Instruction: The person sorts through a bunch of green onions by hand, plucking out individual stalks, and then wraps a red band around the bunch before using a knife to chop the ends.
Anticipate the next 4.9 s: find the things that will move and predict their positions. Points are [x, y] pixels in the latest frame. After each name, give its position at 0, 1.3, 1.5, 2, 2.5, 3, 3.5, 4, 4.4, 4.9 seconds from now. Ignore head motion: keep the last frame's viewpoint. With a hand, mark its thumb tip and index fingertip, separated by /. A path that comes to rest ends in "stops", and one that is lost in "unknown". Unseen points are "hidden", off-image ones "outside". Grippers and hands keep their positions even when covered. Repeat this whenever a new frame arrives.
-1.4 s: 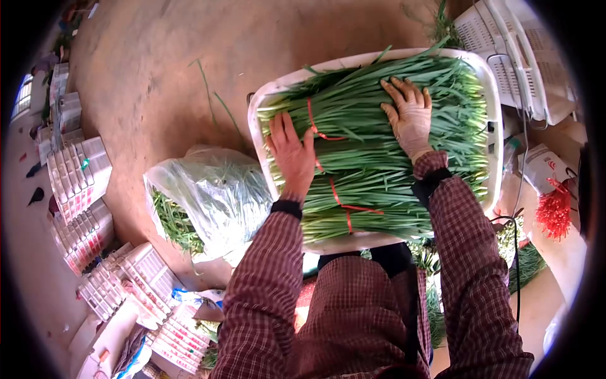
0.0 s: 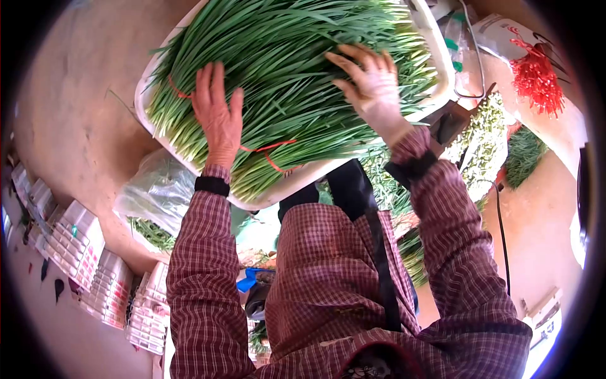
bunch of green onions tied with a red band: [246, 66] [226, 89] [225, 88] [249, 56] [310, 60] [310, 60] [310, 60] [310, 60] hidden hidden
left hand: [241, 88]/[219, 63] [178, 99]/[183, 101] [180, 103]/[185, 104] [243, 50]/[217, 29] [304, 47]/[286, 4] [348, 75]/[329, 34] [356, 165]/[350, 144] [372, 262]/[370, 233] [378, 250]/[378, 221] [412, 243]/[412, 228]
right hand: [334, 80]/[328, 53] [194, 86]/[205, 67] [197, 86]/[204, 68] [262, 15]/outside [350, 189]/[353, 168] [340, 270]/[337, 267] [350, 263]/[347, 257] [372, 273]/[370, 268] [337, 280]/[331, 276] [358, 280]/[352, 275]

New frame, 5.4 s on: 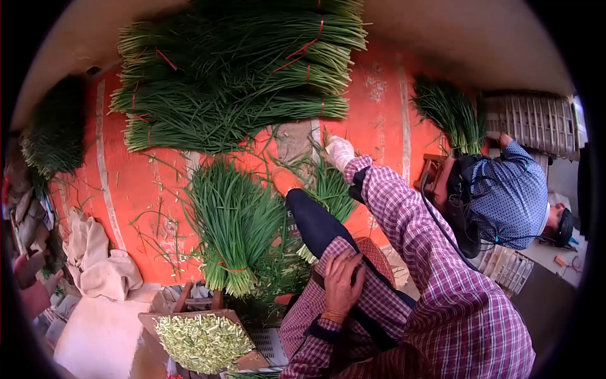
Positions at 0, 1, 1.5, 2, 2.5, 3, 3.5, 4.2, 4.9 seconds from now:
bunch of green onions tied with a red band: [295, 109] [282, 122] [321, 150] [207, 327] outside outside outside outside outside
left hand: [360, 267]/[357, 255] [361, 205]/[360, 191] [341, 212]/[333, 207] outside/[197, 352] outside outside outside stops
right hand: [322, 151]/[326, 133] [323, 131]/[324, 110] [348, 163]/[349, 165] outside/[295, 346] outside unknown

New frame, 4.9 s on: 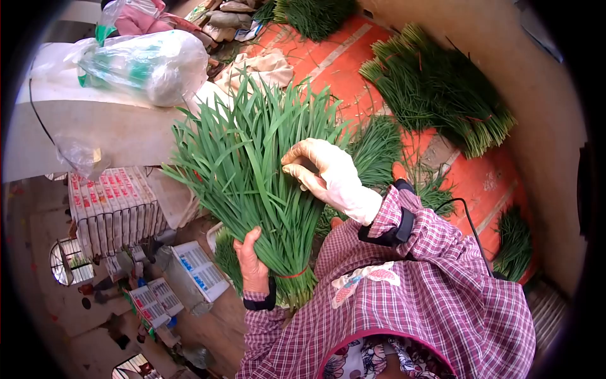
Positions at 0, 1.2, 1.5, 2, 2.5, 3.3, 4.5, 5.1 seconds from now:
bunch of green onions tied with a red band: [268, 194] [274, 195] [283, 194] [293, 187] [315, 184] [363, 179] [318, 181] [310, 185]
left hand: [256, 228]/[250, 214] [263, 224]/[255, 210] [271, 221]/[263, 209] [287, 217]/[279, 206] [309, 217]/[301, 209] [342, 221]/[332, 216] [292, 210]/[286, 200] [288, 212]/[282, 201]
right hand: [288, 169]/[290, 161] [295, 180]/[291, 177] [367, 90]/[350, 90] [319, 122]/[311, 120] [302, 125]/[305, 117] [347, 60]/[335, 46] [402, 89]/[399, 84] [346, 120]/[341, 115]

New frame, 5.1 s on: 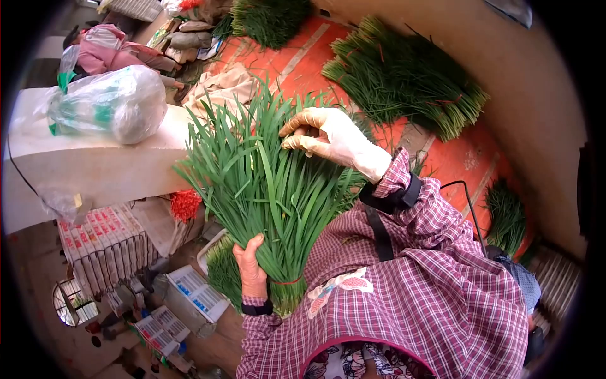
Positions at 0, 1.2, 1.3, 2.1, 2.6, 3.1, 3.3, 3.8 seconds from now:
bunch of green onions tied with a red band: [275, 204] [268, 204] [269, 204] [266, 205] [269, 204] [233, 208] [244, 154] [300, 149]
left hand: [258, 234]/[251, 223] [254, 229]/[249, 220] [254, 230]/[248, 219] [252, 231]/[246, 219] [254, 231]/[246, 224] [222, 214]/[214, 205] [257, 168]/[230, 156] [269, 162]/[288, 160]
right hand: [293, 138]/[288, 133] [289, 207]/[285, 194] [291, 209]/[286, 196] [294, 212]/[295, 204] [284, 184]/[286, 172] [323, 139]/[337, 106] [281, 203]/[291, 170] [320, 182]/[308, 189]

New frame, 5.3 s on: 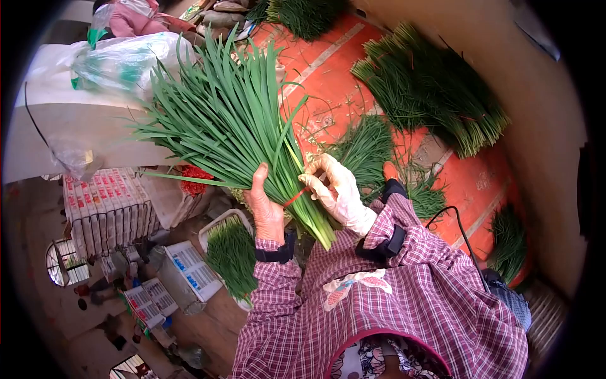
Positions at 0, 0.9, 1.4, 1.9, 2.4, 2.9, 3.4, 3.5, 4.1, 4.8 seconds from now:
bunch of green onions tied with a red band: [254, 152] [257, 200] [269, 214] [282, 212] [298, 207] [305, 204] [307, 200] stops
left hand: [263, 164]/[254, 153] [251, 236]/[246, 216] [258, 249]/[254, 237] [283, 253]/[276, 239] [295, 255]/[288, 241] [301, 252]/[294, 239] [303, 249]/[296, 236] stops
right hand: [304, 175]/[310, 174] [281, 204]/[268, 170] [316, 217]/[310, 193] [315, 156]/[321, 150] [321, 95]/[312, 84] [350, 74]/[343, 73] [318, 118]/[321, 110] [319, 113]/[323, 106] [355, 122]/[348, 115] [336, 137]/[329, 133]

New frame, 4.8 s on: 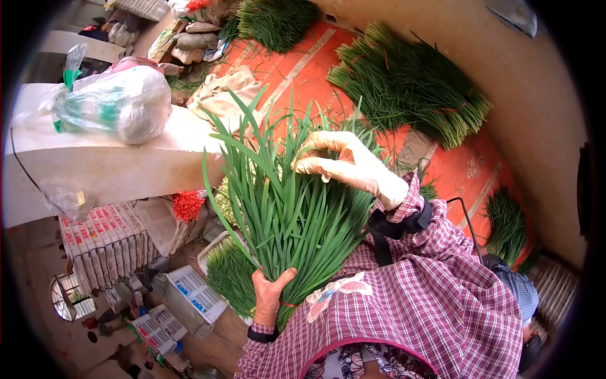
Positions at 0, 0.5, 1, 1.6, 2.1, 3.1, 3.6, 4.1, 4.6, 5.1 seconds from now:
right hand: [303, 164]/[298, 159] [302, 172]/[294, 150] [307, 155]/[306, 149] [318, 144]/[319, 139] [292, 171]/[294, 161] [315, 128]/[306, 111] [296, 171]/[295, 164] [295, 173]/[289, 150] [276, 176]/[277, 156] [278, 172]/[278, 170]

